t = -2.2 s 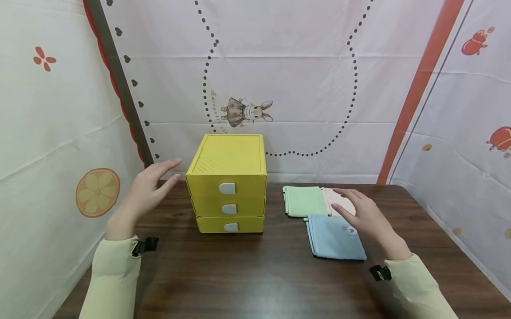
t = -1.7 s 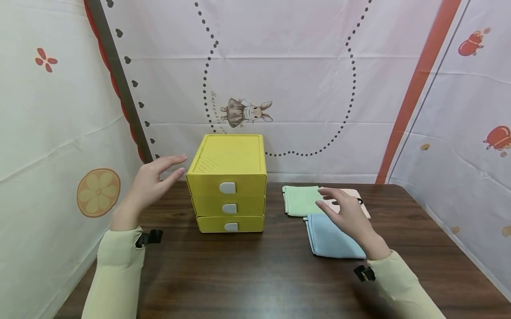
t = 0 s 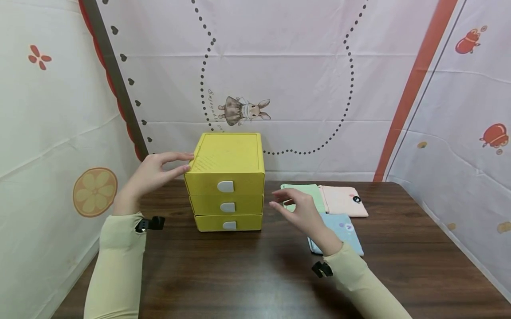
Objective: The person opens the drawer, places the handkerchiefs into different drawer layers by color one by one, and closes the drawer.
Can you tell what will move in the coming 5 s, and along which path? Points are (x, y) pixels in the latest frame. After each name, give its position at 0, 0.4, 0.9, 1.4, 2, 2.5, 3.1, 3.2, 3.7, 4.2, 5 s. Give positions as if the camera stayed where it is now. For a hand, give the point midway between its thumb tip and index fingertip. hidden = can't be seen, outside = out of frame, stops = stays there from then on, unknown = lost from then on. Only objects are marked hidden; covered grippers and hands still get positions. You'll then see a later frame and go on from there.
right hand: (268, 201) (260, 201) (253, 200) (242, 198) (234, 196) (229, 195) (228, 193) (228, 193) (227, 192) (226, 195) (225, 205)

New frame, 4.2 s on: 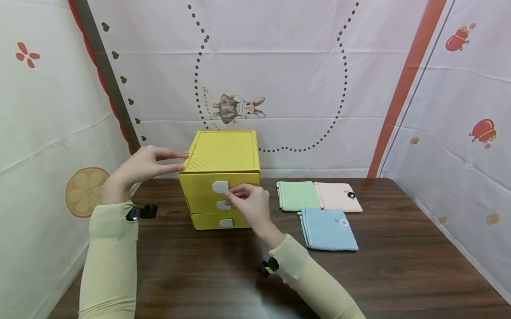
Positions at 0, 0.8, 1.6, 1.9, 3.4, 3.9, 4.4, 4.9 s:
yellow plastic drawer with white handle: (220, 184) (218, 191) (217, 196) (217, 199) (215, 211) (214, 215) (214, 219) (214, 222)
right hand: (221, 193) (221, 203) (220, 209) (220, 213) (218, 229) (218, 235) (217, 239) (218, 244)

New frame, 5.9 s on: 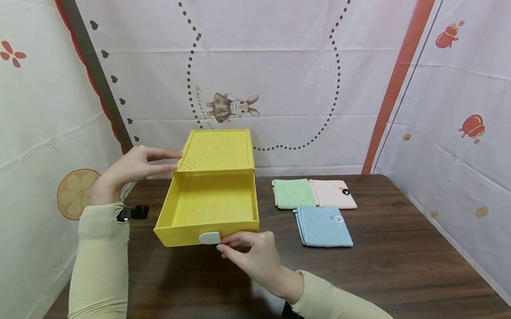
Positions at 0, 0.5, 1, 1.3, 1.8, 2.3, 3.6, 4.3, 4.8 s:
right hand: (216, 248) (226, 254) (239, 258) (251, 255) (267, 238) (283, 224) (319, 209) (332, 208) (338, 213)

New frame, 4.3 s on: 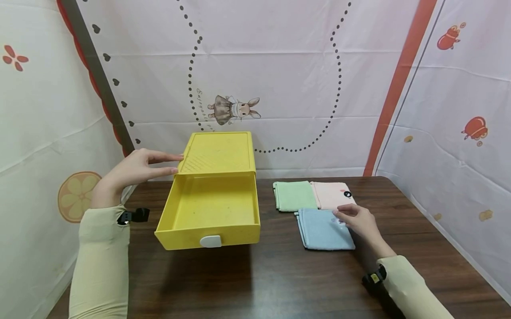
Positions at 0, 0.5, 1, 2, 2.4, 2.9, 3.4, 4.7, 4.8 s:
right hand: (334, 211) (339, 215) (340, 221) (339, 223) (337, 223) (338, 221) (338, 218) (336, 207) (336, 206)

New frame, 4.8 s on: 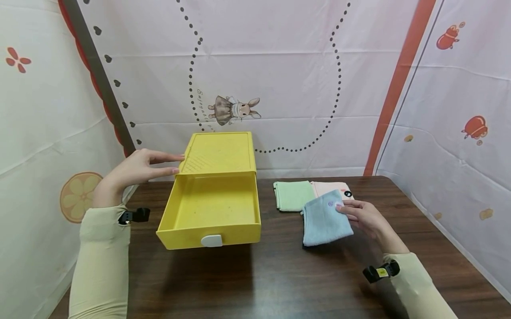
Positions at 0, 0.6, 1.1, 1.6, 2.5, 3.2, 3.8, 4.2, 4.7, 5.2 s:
folded blue handkerchief: (327, 219) (323, 210) (321, 202) (318, 195) (312, 183) (302, 174) (288, 169) (276, 170) (262, 175) (248, 183)
right hand: (336, 205) (334, 196) (332, 189) (329, 182) (323, 167) (315, 157) (298, 151) (286, 153) (271, 156) (256, 163)

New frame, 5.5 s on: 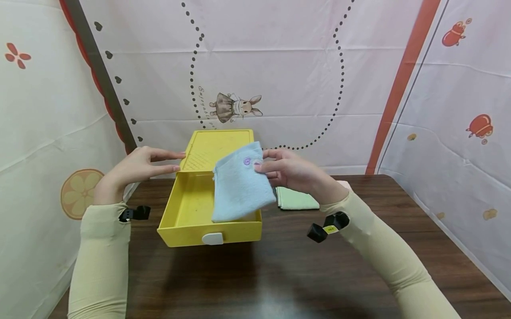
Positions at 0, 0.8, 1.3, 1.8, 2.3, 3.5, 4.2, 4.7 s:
folded blue handkerchief: (241, 184) (227, 190) (225, 195) (224, 199) (225, 202) stops
right hand: (250, 165) (235, 173) (233, 177) (235, 178) (239, 181) (253, 174) (254, 195) (249, 219)

